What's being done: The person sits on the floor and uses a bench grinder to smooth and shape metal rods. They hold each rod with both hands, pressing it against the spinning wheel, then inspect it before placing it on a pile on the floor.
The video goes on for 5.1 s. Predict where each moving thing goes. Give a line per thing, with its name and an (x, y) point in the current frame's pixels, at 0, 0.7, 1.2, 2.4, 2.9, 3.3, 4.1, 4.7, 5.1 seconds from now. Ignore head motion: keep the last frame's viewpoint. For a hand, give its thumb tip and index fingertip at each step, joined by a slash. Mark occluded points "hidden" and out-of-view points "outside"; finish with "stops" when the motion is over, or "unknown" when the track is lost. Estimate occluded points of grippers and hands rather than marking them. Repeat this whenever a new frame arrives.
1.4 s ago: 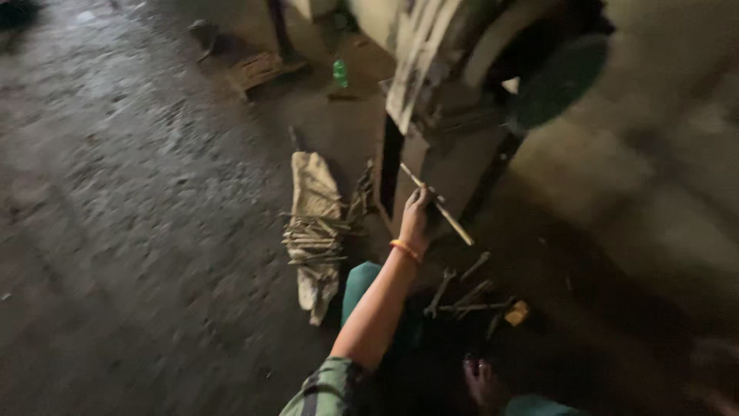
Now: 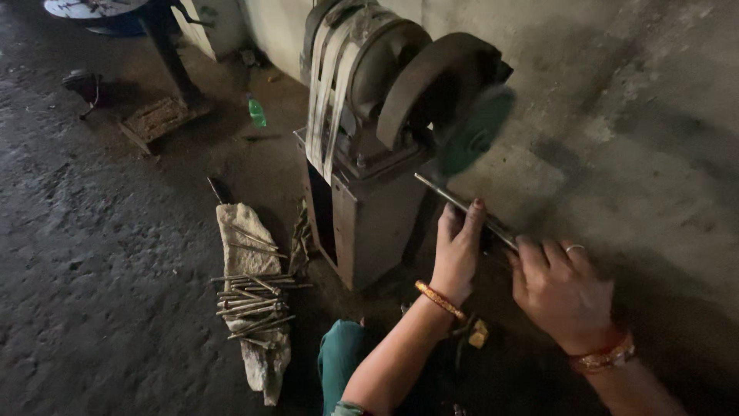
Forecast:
right hand: (518, 254)/(528, 243) (509, 253)/(523, 244) (503, 250)/(518, 242) (513, 262)/(524, 246) (508, 256)/(522, 243) (507, 256)/(522, 244) (513, 264)/(516, 239) (508, 252)/(519, 238) (513, 254)/(525, 241)

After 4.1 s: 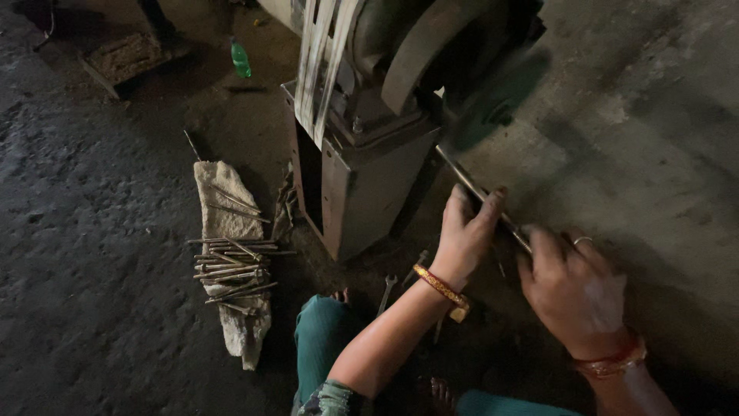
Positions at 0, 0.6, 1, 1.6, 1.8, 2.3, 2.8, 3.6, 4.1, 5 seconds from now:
left hand: (500, 190)/(493, 190) (502, 189)/(495, 184) (507, 192)/(497, 183) (513, 199)/(502, 181) (514, 199)/(505, 186) (500, 189)/(491, 178) (507, 193)/(495, 186) (516, 198)/(500, 200) (518, 201)/(503, 191) (497, 189)/(482, 194)
right hand: (523, 256)/(530, 230) (521, 243)/(534, 230) (526, 247)/(541, 234) (536, 256)/(554, 250) (536, 256)/(552, 251) (519, 250)/(529, 228) (524, 250)/(540, 240) (529, 253)/(548, 241) (529, 256)/(550, 254) (508, 260)/(524, 223)

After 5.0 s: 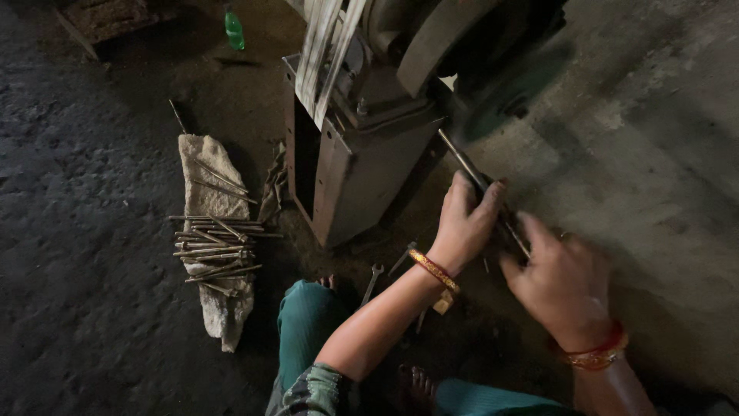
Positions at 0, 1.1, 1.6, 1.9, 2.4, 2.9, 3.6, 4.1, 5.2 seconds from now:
left hand: (501, 184)/(484, 188) (501, 177)/(486, 173) (501, 177)/(485, 181) (498, 179)/(487, 176) (499, 176)/(487, 173) stops
right hand: (505, 255)/(523, 220) (513, 232)/(528, 229) (511, 231)/(527, 238) (510, 230)/(523, 244) (516, 239)/(533, 226) (514, 235)/(533, 237) (516, 237)/(530, 238) (517, 237)/(530, 245) (524, 225)/(518, 255)

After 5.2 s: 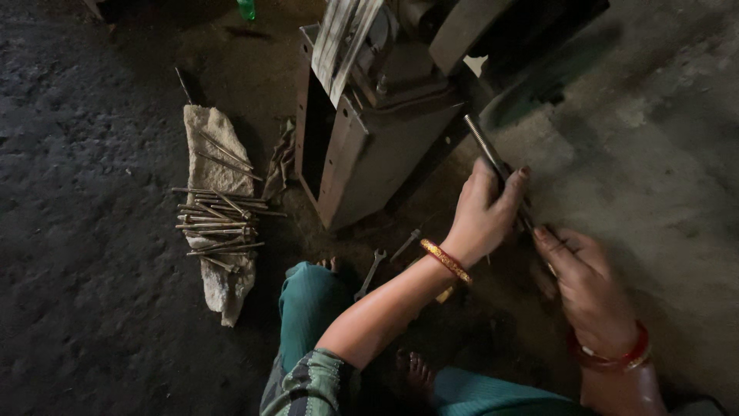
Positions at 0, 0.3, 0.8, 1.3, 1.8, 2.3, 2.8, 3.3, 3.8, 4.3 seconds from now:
right hand: (543, 226)/(534, 256) (532, 222)/(531, 248) (538, 235)/(557, 245) (534, 231)/(545, 250) (538, 231)/(540, 252) (547, 233)/(547, 267) (545, 240)/(548, 261) (547, 242)/(556, 273) (559, 232)/(551, 265) (541, 248)/(540, 251)

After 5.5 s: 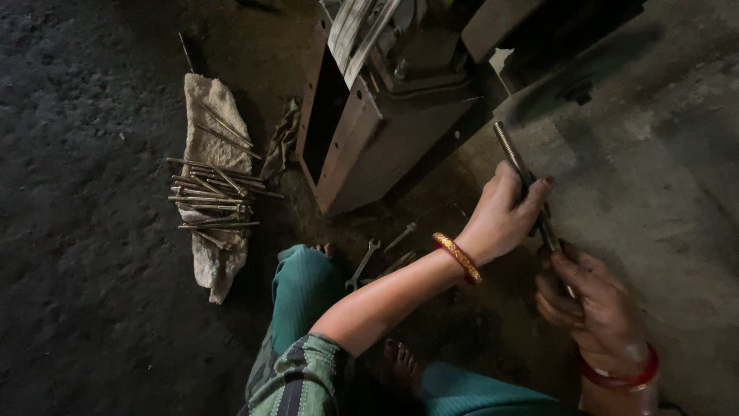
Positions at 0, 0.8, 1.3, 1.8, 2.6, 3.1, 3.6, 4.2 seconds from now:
thin metal rod: (535, 206) (533, 208) (534, 210) (503, 207) (442, 171) (442, 174) (442, 174) (448, 187)
left hand: (547, 181)/(527, 182) (549, 187)/(529, 180) (546, 187)/(523, 182) (514, 189)/(492, 183) (465, 162)/(451, 163) (465, 166)/(451, 169) (464, 164)/(449, 168) (470, 179)/(469, 177)
right hand: (565, 253)/(546, 268) (546, 254)/(544, 256) (556, 253)/(544, 262) (509, 276)/(495, 253) (395, 233)/(391, 218) (400, 229)/(391, 222) (400, 228)/(393, 226) (426, 225)/(422, 215)

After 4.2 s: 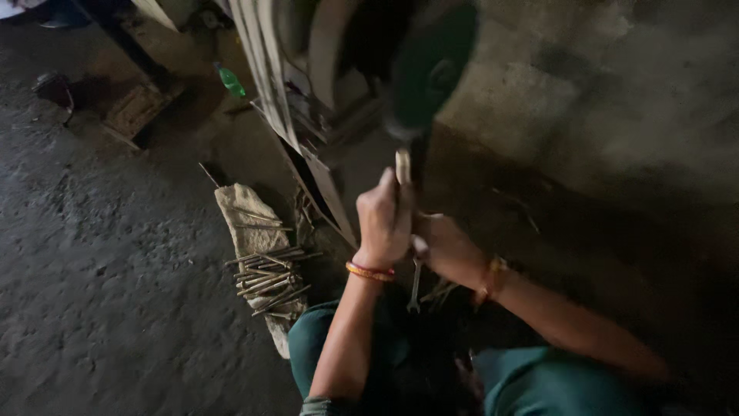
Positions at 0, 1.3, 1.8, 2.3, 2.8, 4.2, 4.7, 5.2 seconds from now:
thin metal rod: (408, 199) (427, 249) (452, 272) (404, 211) (512, 309) (450, 253) (430, 218) (430, 218)
left hand: (411, 188)/(409, 187) (420, 265)/(436, 254) (391, 288)/(404, 270) (323, 194)/(328, 195) (439, 271)/(437, 264) (383, 213)/(386, 208) (365, 196)/(363, 191) (354, 182)/(351, 179)
right hand: (414, 237)/(410, 228) (502, 243)/(497, 209) (541, 235)/(533, 238) (475, 227)/(470, 222) (576, 339)/(574, 336) (502, 300)/(510, 290) (508, 251)/(509, 241) (496, 232)/(499, 221)

